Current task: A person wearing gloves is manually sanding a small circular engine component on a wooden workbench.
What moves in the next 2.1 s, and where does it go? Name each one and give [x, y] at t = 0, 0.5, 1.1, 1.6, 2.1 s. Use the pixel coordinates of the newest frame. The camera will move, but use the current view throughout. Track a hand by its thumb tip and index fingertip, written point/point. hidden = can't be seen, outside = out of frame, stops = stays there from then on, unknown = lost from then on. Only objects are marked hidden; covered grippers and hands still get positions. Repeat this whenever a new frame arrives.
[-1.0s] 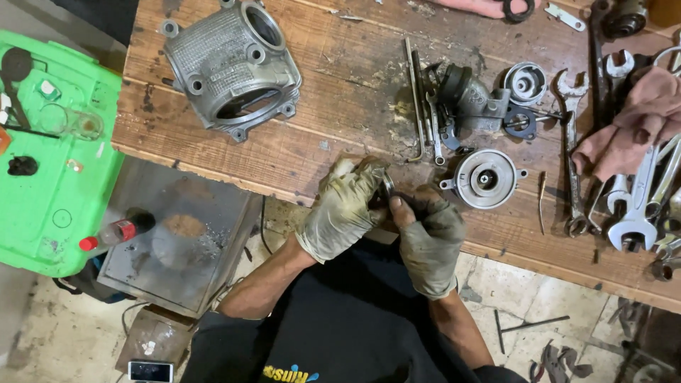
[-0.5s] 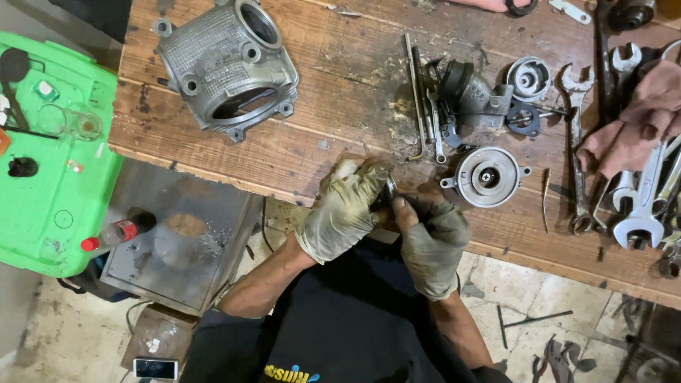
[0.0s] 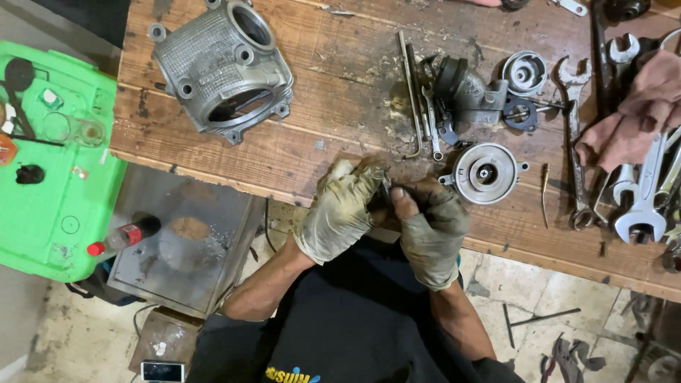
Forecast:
small piece of dark sandpaper: [400, 187] [396, 175] [403, 199] [405, 200] [407, 193]
left hand: [390, 210]/[375, 159] [394, 208]/[376, 156] [398, 203]/[378, 153] [403, 201]/[382, 149] [399, 217]/[394, 166]
right hand: [396, 189]/[400, 191] [388, 172]/[392, 171] [398, 199]/[398, 200] [404, 192]/[405, 197] [383, 198]/[388, 192]

